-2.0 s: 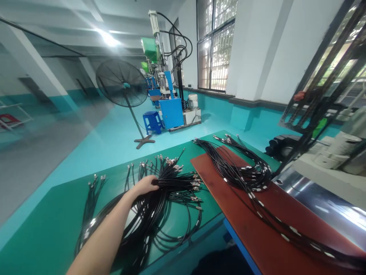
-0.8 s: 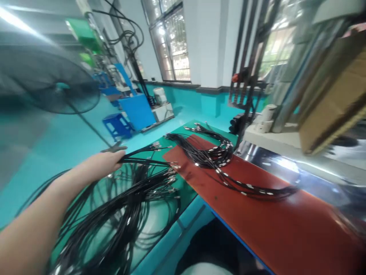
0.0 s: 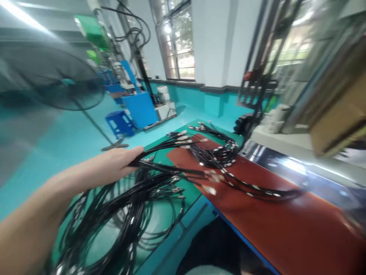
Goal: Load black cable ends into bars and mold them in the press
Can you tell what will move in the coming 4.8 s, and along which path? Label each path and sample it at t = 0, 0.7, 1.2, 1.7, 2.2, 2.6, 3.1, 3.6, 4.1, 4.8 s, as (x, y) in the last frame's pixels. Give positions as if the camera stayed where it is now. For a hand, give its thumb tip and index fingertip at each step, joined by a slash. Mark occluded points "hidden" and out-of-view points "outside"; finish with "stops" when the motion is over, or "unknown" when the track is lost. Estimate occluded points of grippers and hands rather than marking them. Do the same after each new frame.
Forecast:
bundle of black cables with metal connectors: (117, 167) (259, 195) (269, 198) (273, 196) (270, 199) (271, 199) (271, 203) (270, 207) (272, 202) (270, 206)
left hand: (137, 166)/(142, 162) (305, 241)/(317, 235) (324, 270)/(331, 264) outside outside outside outside outside outside outside

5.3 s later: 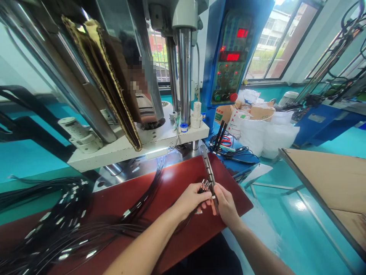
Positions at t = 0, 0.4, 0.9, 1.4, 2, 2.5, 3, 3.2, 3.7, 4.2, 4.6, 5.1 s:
bundle of black cables with metal connectors: (129, 229) (127, 230) (131, 231) (128, 230) (129, 229) (127, 230) (128, 228) (129, 227) (126, 228) (124, 228) (122, 227) (118, 228)
left hand: (213, 196)/(211, 198) (209, 188)/(208, 194) (210, 195)/(207, 198) (204, 181)/(200, 185) (209, 190)/(206, 191) (208, 191)/(203, 193) (203, 179)/(200, 184) (205, 185)/(203, 189) (205, 186)/(202, 190) (199, 176)/(195, 180) (200, 176)/(196, 181) (193, 171)/(192, 177)
right hand: (215, 185)/(209, 192) (216, 185)/(212, 194) (214, 187)/(208, 191) (215, 186)/(210, 191) (214, 188)/(210, 178) stops

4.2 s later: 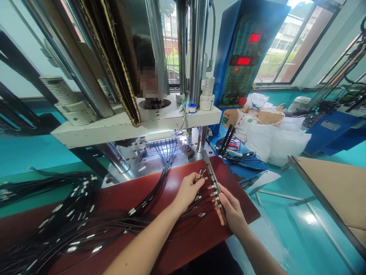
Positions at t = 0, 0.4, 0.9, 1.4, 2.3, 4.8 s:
bundle of black cables with metal connectors: (129, 226) (127, 225) (123, 226) (120, 226) (117, 229) (182, 199)
bundle of black cables with white labels: (138, 208) (138, 208) (138, 208) (138, 208) (138, 208) (158, 185)
long metal connector bar: (214, 185) (212, 186) (212, 185) (209, 185) (209, 189) (189, 173)
left hand: (205, 179)/(201, 184) (205, 180)/(201, 184) (198, 174)/(197, 181) (199, 178)/(198, 184) (199, 174)/(192, 180) (169, 157)/(168, 156)

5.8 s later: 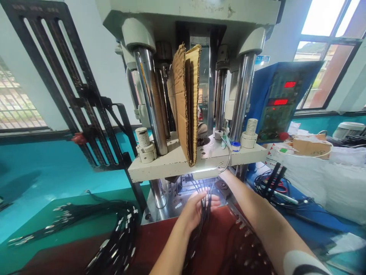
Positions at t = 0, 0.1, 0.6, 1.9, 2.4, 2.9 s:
bundle of black cables with metal connectors: (232, 256) (232, 256) (232, 256) (232, 256) (232, 256) outside
bundle of black cables with white labels: (194, 241) (196, 246) outside hidden (118, 211) hidden
long metal connector bar: (246, 227) (246, 227) (246, 227) (258, 242) (259, 243) (254, 235)
long metal connector bar: hidden hidden (222, 200) (282, 248) stops
left hand: (207, 191)/(209, 190) (209, 191)/(215, 191) (245, 225)/(248, 235) unknown

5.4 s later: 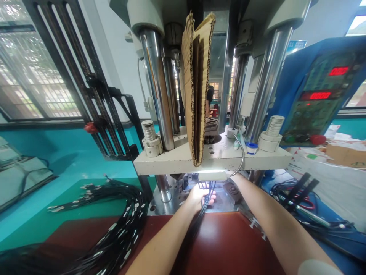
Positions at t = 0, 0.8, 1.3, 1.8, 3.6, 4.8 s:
bundle of black cables with metal connectors: (190, 233) (194, 231) outside outside (203, 220) (201, 220)
left hand: (210, 192)/(210, 186) (213, 191)/(212, 188) outside outside (199, 192)/(207, 181) (197, 191)/(205, 179)

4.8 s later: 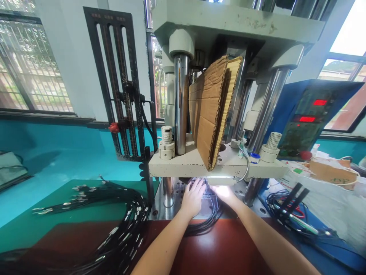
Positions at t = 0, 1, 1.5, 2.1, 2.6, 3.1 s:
left hand: (199, 197)/(207, 186) (188, 191)/(192, 181) (210, 190)/(211, 184) (219, 194)/(216, 185) (223, 191)/(218, 183) (205, 197)/(205, 183)
right hand: (212, 184)/(207, 184) (199, 186)/(197, 184) unknown

